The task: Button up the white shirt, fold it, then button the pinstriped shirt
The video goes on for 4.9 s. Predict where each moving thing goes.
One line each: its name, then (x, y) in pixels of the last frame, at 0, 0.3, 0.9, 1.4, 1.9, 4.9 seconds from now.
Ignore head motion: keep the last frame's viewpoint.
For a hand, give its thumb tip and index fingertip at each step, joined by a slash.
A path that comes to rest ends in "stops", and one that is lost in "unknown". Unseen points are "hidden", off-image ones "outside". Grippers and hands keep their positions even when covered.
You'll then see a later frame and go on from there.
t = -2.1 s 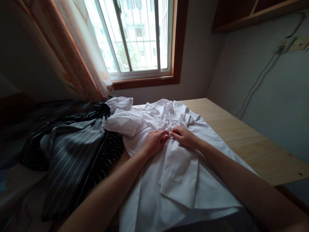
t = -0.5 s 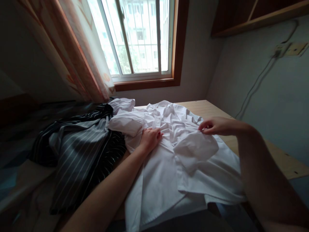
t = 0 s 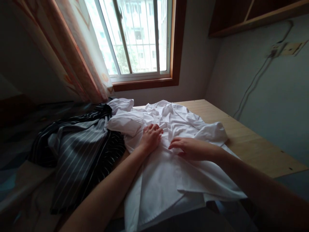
left hand: (160, 136)/(163, 135) (169, 144)/(172, 144) (173, 148)/(174, 150) (174, 147)/(174, 148) (173, 150)/(173, 152) unknown
right hand: (179, 153)/(170, 152) (175, 147)/(175, 148) (175, 143)/(176, 144) (175, 140)/(178, 141) (177, 144)/(176, 146) (185, 120)/(181, 118)

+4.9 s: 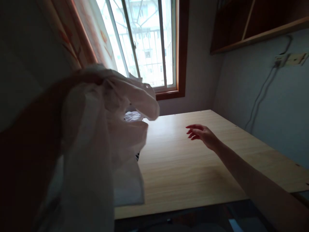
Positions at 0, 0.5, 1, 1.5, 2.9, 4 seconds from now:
right hand: (190, 130)/(187, 129) (192, 137)/(189, 135) (197, 133)/(194, 129) (189, 135)/(190, 125) (177, 143)/(180, 137) (178, 144)/(180, 137)

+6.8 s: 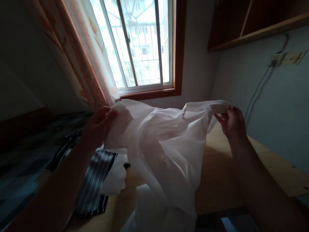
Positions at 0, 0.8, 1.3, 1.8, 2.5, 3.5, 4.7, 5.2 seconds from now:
white button-up shirt: (167, 148) (176, 164) (177, 163) (173, 157) (170, 161) stops
right hand: (227, 107)/(230, 108) (201, 117)/(202, 113) (190, 125)/(184, 124) (192, 126)/(197, 118) (196, 131)/(198, 128) (185, 131)/(184, 133) (197, 125)/(196, 126) (193, 142)/(193, 142)

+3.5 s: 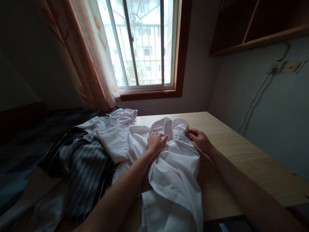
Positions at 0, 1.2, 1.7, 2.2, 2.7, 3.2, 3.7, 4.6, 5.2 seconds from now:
white button-up shirt: (171, 164) (172, 163) (170, 164) (171, 163) (172, 163) (173, 163) (174, 158) (179, 161) (179, 167)
left hand: (167, 136)/(164, 137) (151, 130)/(152, 132) (147, 132)/(148, 132) (158, 136)/(150, 132) (154, 138)/(148, 130) (151, 135)/(146, 132) (152, 135)/(146, 132) (151, 135)/(147, 133) (152, 129)/(150, 134)
right hand: (186, 133)/(185, 134) (198, 127)/(197, 128) (194, 145)/(193, 144) (191, 132)/(194, 130) (202, 128)/(202, 124) (204, 142)/(203, 144) (208, 123)/(211, 123) (186, 141)/(184, 138) unknown

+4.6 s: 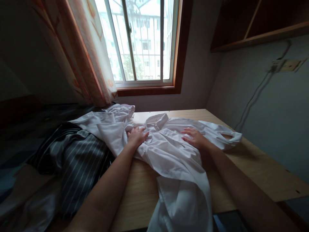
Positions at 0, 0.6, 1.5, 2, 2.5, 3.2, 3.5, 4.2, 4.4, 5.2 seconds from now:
white button-up shirt: (176, 158) (177, 164) (179, 163) (183, 167) (182, 171) (183, 173) (181, 179) (180, 177) (180, 176) (180, 175)
left hand: (148, 132)/(145, 130) (150, 126)/(147, 131) (164, 137)/(158, 128) (163, 139)/(159, 136) (161, 137)/(161, 136) (168, 139)/(164, 133) (166, 147)/(161, 143) (161, 137)/(160, 138) (160, 128)/(157, 132) (164, 138)/(165, 138)

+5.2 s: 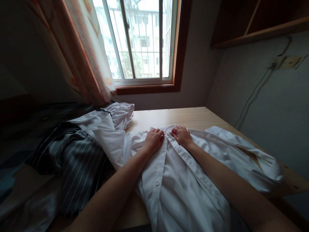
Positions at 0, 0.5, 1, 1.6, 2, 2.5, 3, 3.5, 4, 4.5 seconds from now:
white button-up shirt: (180, 173) (179, 170) (180, 169) (180, 169) (179, 168) (178, 169) (179, 169) (179, 167) (176, 167) (175, 167)
left hand: (164, 136)/(164, 136) (168, 140)/(166, 133) (169, 140)/(163, 131) (168, 141)/(172, 139) (173, 144)/(173, 136) (172, 144)/(171, 136) (172, 143)/(172, 135) (171, 143)/(171, 136) (142, 128)/(138, 126) (137, 133)/(135, 133)
right hand: (171, 133)/(172, 134) (178, 128)/(177, 128) (175, 127)/(173, 127) (183, 129)/(178, 125) (192, 126)/(192, 129) (194, 125)/(193, 124) (175, 134)/(176, 129) stops

